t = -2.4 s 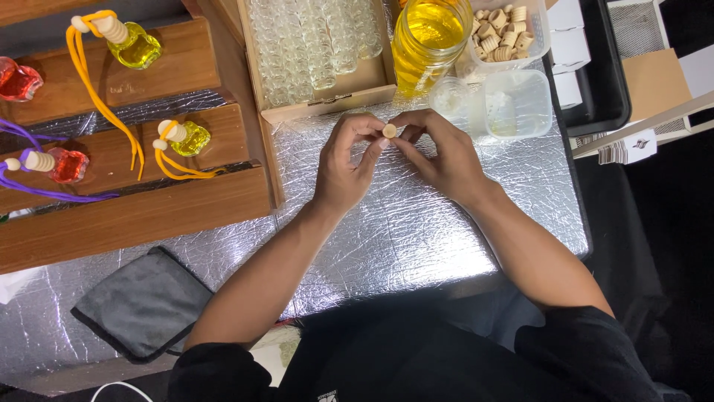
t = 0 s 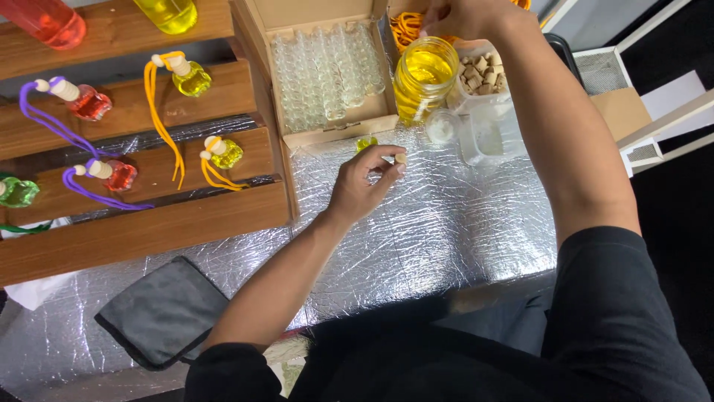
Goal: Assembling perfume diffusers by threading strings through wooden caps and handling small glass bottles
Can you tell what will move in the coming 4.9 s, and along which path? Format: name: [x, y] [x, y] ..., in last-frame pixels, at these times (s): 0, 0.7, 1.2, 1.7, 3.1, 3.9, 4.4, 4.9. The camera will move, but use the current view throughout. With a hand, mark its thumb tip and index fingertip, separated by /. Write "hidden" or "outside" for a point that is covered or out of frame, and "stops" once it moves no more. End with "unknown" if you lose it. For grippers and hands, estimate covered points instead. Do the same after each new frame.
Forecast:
small wooden cap: [400, 159] [401, 157] [400, 156] [396, 154] [382, 147] [370, 141] [377, 142] [381, 147]
orange string: hidden hidden hidden [469, 42] [400, 182] [371, 184] [388, 171] [387, 174]
left hand: [402, 170]/[403, 153] [401, 168]/[402, 152] [401, 167]/[402, 152] [397, 164]/[398, 149] [377, 153]/[386, 135] [365, 145]/[375, 130] [373, 148]/[380, 135] [379, 152]/[384, 138]
right hand: [426, 29]/[425, 31] [431, 47]/[426, 39] unknown

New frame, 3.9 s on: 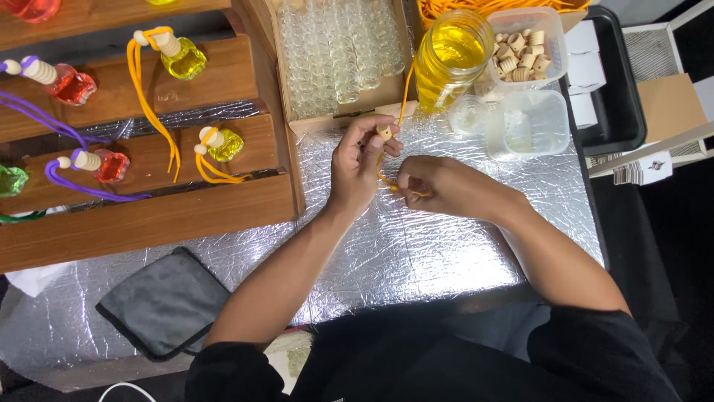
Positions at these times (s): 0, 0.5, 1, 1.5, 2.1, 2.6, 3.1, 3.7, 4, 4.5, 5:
small wooden cap: [384, 132] [391, 133] [396, 139] [402, 141] [404, 147] [407, 147] [406, 144] [402, 136] [404, 136] [407, 140] [412, 137]
orange string: [383, 179] [402, 168] [401, 170] [402, 171] [400, 174] [400, 172] [400, 172] [394, 172] [395, 172] stops
left hand: [377, 136]/[389, 119] [386, 140]/[394, 125] [393, 144]/[399, 128] [403, 148]/[405, 129] [413, 156]/[401, 138] [414, 153]/[406, 137] [410, 152]/[404, 134] [390, 138]/[396, 126] [391, 137]/[395, 132] [397, 139]/[398, 138] [390, 143]/[389, 140]
right hand: [406, 200]/[406, 196] [413, 148]/[411, 144] [420, 139]/[420, 136] [416, 141]/[415, 137] [412, 144]/[408, 141] [413, 136]/[408, 132] [414, 135]/[407, 132] [416, 135]/[416, 126] [417, 136]/[418, 127] [402, 151]/[408, 126] [410, 143]/[412, 123]

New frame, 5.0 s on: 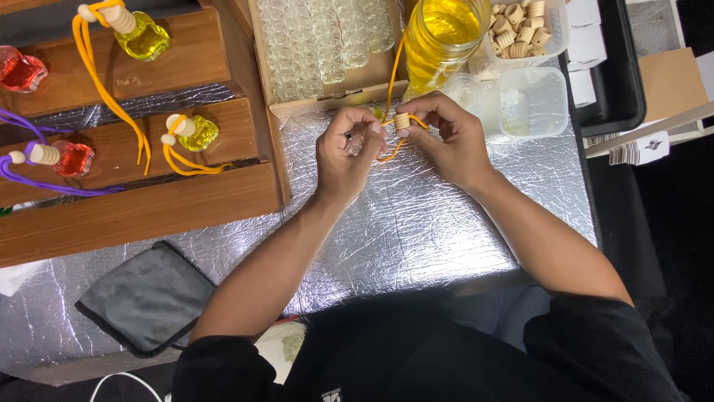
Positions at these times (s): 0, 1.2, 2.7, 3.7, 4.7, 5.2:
orange string: [389, 159] [397, 156] [439, 129] stops
left hand: [378, 128]/[378, 125] [390, 129]/[391, 118] [393, 134]/[399, 118] [389, 135]/[401, 113] [389, 140]/[400, 114] [396, 138]/[402, 111]

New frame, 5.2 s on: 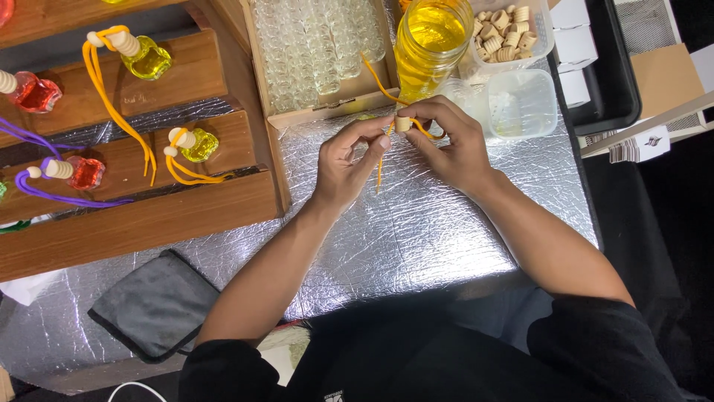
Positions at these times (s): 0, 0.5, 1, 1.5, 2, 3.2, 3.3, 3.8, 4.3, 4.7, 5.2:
small wooden cap: [403, 124] [407, 122] [404, 137] [420, 113] [422, 104] [390, 131] [391, 131] [396, 126] [401, 120] [406, 116] [406, 113]
orange string: [425, 133] [426, 123] [421, 135] [429, 115] [431, 109] [408, 132] [409, 131] [409, 127] [412, 121] [417, 115] [415, 112]
left hand: [387, 142]/[391, 116] [390, 153]/[393, 119] [399, 170]/[396, 121] [385, 171]/[427, 179] [375, 150]/[425, 179] [379, 135]/[379, 126] [380, 137]/[380, 127] [376, 137]/[383, 121] [381, 142]/[389, 118] [384, 148]/[392, 114] [384, 147]/[391, 112]
right hand: [403, 130]/[402, 113] [407, 128]/[406, 110] [396, 142]/[400, 121] [411, 123]/[424, 97] [413, 114]/[427, 90] [391, 139]/[388, 118] [391, 138]/[388, 118] [395, 135]/[395, 113] [400, 130]/[400, 107] [403, 126]/[405, 102] [404, 125]/[405, 101]

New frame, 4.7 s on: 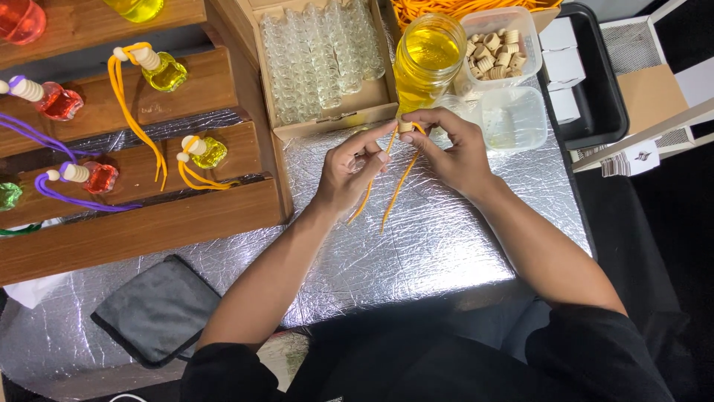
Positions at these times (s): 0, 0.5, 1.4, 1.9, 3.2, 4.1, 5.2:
small wooden cap: [405, 127] [405, 125] [390, 154] [394, 151] [423, 116] [391, 146] [394, 143]
orange string: [415, 126] [414, 124] [395, 153] [393, 153] [419, 115] [386, 145] [390, 145]
left hand: [384, 158]/[391, 126] [384, 156]/[391, 124] [385, 151]/[385, 143] [388, 152]/[383, 145] [402, 235]/[402, 235] [379, 153]/[381, 141] [384, 159]/[388, 140]
right hand: [402, 136]/[404, 115] [403, 136]/[404, 114] [387, 161]/[388, 142] [397, 150]/[396, 134] [427, 117]/[430, 109] [395, 146]/[394, 136] [399, 144]/[398, 134]

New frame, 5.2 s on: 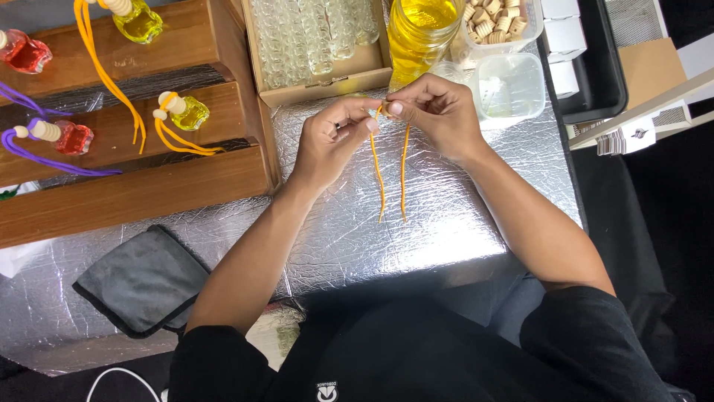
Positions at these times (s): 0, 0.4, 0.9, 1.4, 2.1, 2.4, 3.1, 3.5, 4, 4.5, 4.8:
small wooden cap: [386, 107] [379, 129] [388, 118] [402, 95] [419, 79] [415, 81] [383, 112] [383, 110] [386, 109] [382, 122] [379, 136]
orange string: [382, 108] [373, 122] [382, 114] [396, 92] [414, 77] [410, 79] [379, 112] [379, 110] [381, 109] [375, 117] [374, 132]
left hand: [375, 122]/[380, 102] [372, 123]/[373, 113] [377, 126]/[392, 128] [394, 170]/[399, 169] [399, 208]/[403, 200] [399, 206]/[405, 199] [375, 122]/[374, 110] [374, 124]/[376, 107] [376, 125]/[379, 104] [363, 115]/[362, 116] [373, 126]/[373, 125]
right hand: [391, 108]/[391, 97] [381, 127]/[381, 119] [393, 116]/[394, 110] [407, 96]/[411, 89] [426, 75]/[427, 69] [420, 79]/[421, 72] [388, 114]/[387, 104] [389, 111]/[388, 103] [392, 108]/[391, 100] [389, 121]/[391, 112] [382, 133]/[381, 125]

